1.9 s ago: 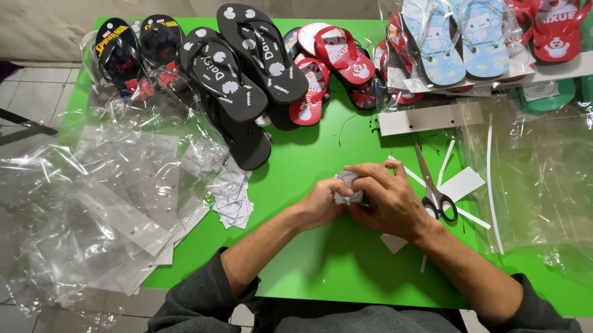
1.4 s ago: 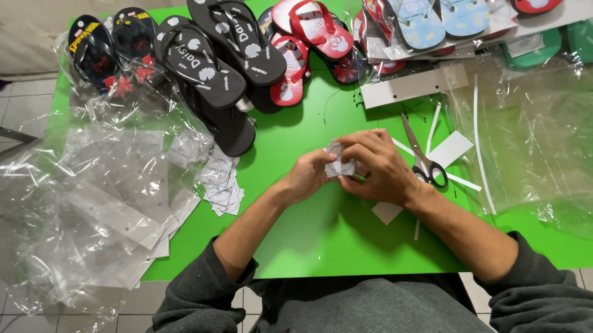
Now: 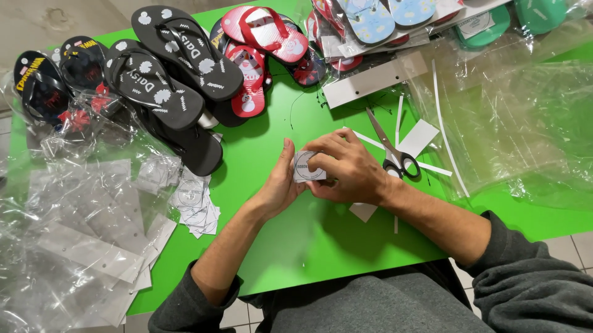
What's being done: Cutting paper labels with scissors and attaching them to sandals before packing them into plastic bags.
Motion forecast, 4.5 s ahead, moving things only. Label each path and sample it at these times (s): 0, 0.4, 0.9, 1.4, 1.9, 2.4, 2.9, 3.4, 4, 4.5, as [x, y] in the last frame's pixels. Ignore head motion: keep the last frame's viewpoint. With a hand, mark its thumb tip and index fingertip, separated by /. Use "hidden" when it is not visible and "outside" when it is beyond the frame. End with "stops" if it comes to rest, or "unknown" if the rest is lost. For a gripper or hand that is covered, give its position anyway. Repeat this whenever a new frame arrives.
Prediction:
stack of white paper labels: [309, 166] [309, 167] [317, 157] [272, 134] [274, 139] [278, 146] [273, 140] [261, 142] [247, 144] [247, 144]
black Daisy flip-flop: [155, 84] [155, 84] [155, 84] [155, 84] [155, 84] [155, 84] [155, 84] [155, 84] [162, 72] [142, 82]
black Daisy flip-flop: [188, 52] [188, 52] [188, 52] [188, 52] [188, 52] [188, 52] [188, 52] [188, 52] [188, 52] [207, 57]
left hand: [288, 145]/[325, 152] [287, 139]/[326, 145] [310, 159]/[315, 155] [266, 146]/[259, 136] [277, 151]/[258, 137] [286, 164]/[266, 138] [280, 147]/[262, 129] [275, 142]/[255, 137] [179, 56]/[136, 55] [184, 45]/[172, 52]
right hand: [306, 177]/[313, 169] [310, 174]/[313, 169] [316, 172]/[319, 163] [344, 150]/[349, 139] [361, 153]/[355, 143] [360, 155]/[352, 143] [357, 155]/[352, 144] [354, 158]/[350, 145] [357, 158]/[353, 146] [359, 161]/[356, 149]

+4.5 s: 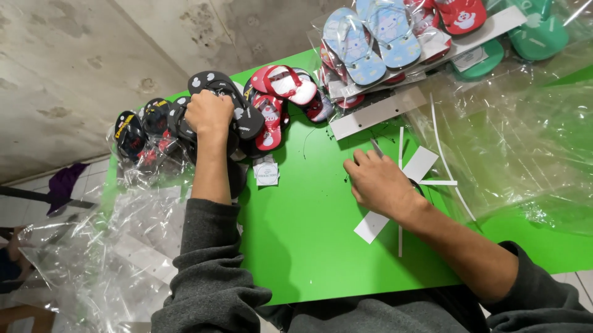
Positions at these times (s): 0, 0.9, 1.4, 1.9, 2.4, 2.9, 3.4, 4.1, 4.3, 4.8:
black Daisy flip-flop: [190, 128] [213, 148] [299, 214] [297, 228] stops
black Daisy flip-flop: [236, 106] [262, 129] [344, 216] [343, 227] [344, 223] [341, 225] [339, 230] stops
left hand: [220, 99]/[211, 105] [250, 132]/[238, 128] [330, 215]/[325, 224] [311, 184]/[298, 182] [306, 185]/[301, 185] [303, 182]/[300, 183] [268, 161]/[271, 176] [276, 166]/[274, 181] stops
right hand: [357, 184]/[354, 174] [357, 178]/[355, 170] [357, 174]/[360, 166] [341, 192]/[337, 175] [343, 189]/[340, 178] [337, 170]/[337, 164] [303, 153]/[297, 152] [295, 151]/[301, 149] [293, 151]/[301, 149] [313, 143]/[309, 138]

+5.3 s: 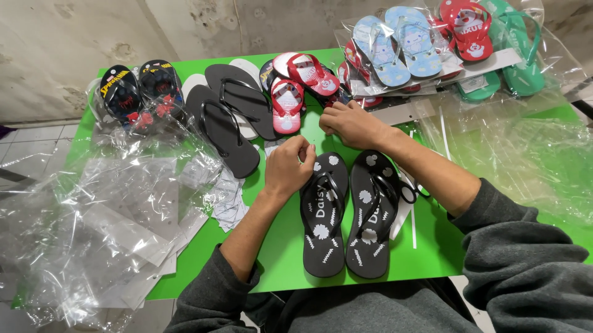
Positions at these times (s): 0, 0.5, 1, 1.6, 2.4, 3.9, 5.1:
thin black tag string: hidden hidden hidden [322, 145] [337, 90] [355, 188] [364, 181]
left hand: [313, 147]/[305, 157] [314, 148]/[305, 157] [314, 148]/[305, 157] [315, 150]/[306, 158] [319, 152]/[309, 158] [347, 191]/[349, 186] [353, 183]/[351, 186]
right hand: [324, 131]/[332, 129] [330, 125]/[333, 123] [332, 128]/[331, 122] [326, 153]/[330, 144] [336, 97]/[339, 103] [368, 193]/[382, 194] [382, 179]/[374, 173]

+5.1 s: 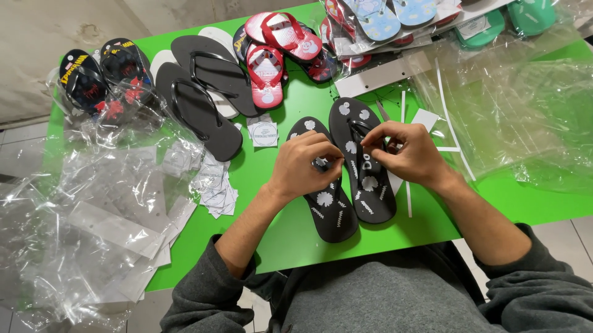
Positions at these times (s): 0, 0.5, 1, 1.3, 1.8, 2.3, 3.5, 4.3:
left hand: [341, 158]/[338, 160] [343, 157]/[342, 157] [344, 157]/[346, 154] [344, 154]/[344, 147] [346, 155]/[343, 148] [347, 155]/[342, 149] [344, 157]/[339, 153] [345, 158]/[324, 160]
right hand: [372, 150]/[363, 144] [361, 151]/[360, 144] [357, 154]/[354, 151] [357, 153]/[355, 153] [357, 150]/[355, 155] [356, 151]/[355, 155] stops

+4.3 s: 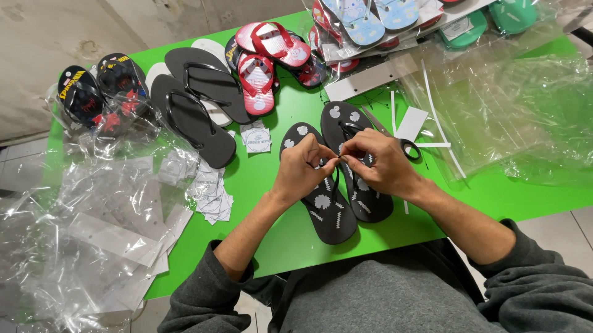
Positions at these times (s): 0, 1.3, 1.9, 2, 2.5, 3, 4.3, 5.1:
left hand: [335, 159]/[314, 163] [337, 158]/[312, 163] [338, 160]/[312, 164] [338, 161]/[312, 163] [341, 157]/[322, 160] [337, 156]/[321, 155] [336, 156]/[316, 160] [319, 145]/[308, 150]

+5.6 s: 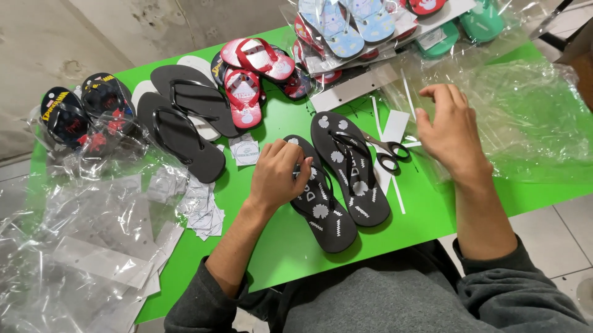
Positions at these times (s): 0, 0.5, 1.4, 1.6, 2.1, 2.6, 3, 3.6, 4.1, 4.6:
clear plastic bag: [486, 120] [486, 120] [480, 121] [483, 120] [479, 119] [481, 120] [480, 129] [532, 109] [528, 83] [382, 121]
right hand: [420, 112]/[422, 97] [474, 95]/[502, 71] [485, 107]/[491, 96] [496, 104]/[497, 101] [482, 109]/[492, 113] [480, 98]/[519, 85] [491, 117]/[495, 126] [564, 43]/[572, 42] [527, 26]/outside [424, 55]/[419, 56]

